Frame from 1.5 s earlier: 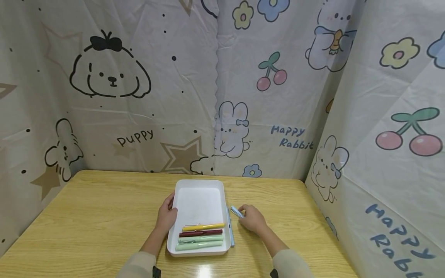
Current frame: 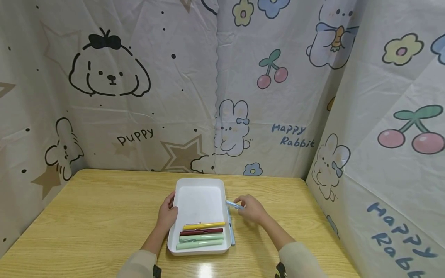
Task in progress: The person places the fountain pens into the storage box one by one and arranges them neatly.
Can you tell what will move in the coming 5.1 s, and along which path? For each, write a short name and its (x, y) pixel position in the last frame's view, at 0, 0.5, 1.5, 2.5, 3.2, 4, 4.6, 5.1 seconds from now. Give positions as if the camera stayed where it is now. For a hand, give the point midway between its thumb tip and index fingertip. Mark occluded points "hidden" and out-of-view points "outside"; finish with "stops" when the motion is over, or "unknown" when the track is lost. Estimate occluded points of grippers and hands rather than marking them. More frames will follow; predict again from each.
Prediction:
light blue fountain pen: (244, 209) (240, 208) (229, 207) (218, 208) (210, 210) (204, 214) stops
right hand: (236, 206) (232, 205) (221, 205) (209, 207) (203, 209) (197, 215) stops

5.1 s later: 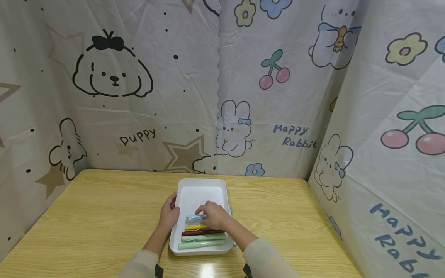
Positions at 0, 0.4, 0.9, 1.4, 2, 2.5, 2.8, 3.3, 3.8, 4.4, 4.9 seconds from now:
right hand: (199, 216) (199, 217) (199, 217) (199, 218) (200, 216) (202, 211) (205, 206) (214, 200) (222, 197) (231, 201) (231, 206)

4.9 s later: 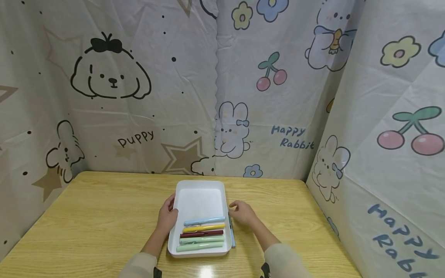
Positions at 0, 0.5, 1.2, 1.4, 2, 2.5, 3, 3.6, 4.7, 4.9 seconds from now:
light blue fountain pen: (232, 229) (232, 229) (239, 224) (241, 225) (243, 220) (242, 215) (241, 210) (234, 207) (219, 208) (216, 209)
right hand: (229, 207) (228, 210) (231, 211) (231, 211) (233, 209) (232, 204) (230, 201) (223, 201) (208, 204) (206, 206)

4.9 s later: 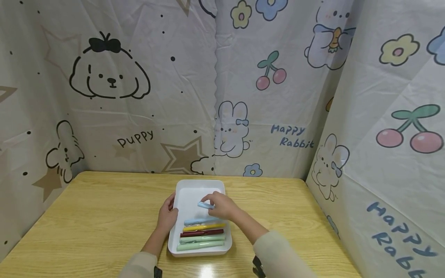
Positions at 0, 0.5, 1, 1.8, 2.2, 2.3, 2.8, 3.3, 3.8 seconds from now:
light blue fountain pen: (216, 208) (211, 209) (207, 210) (206, 213) (206, 214) (206, 214) (205, 216) (205, 217) hidden
right hand: (206, 205) (201, 207) (196, 209) (194, 211) (194, 212) stops

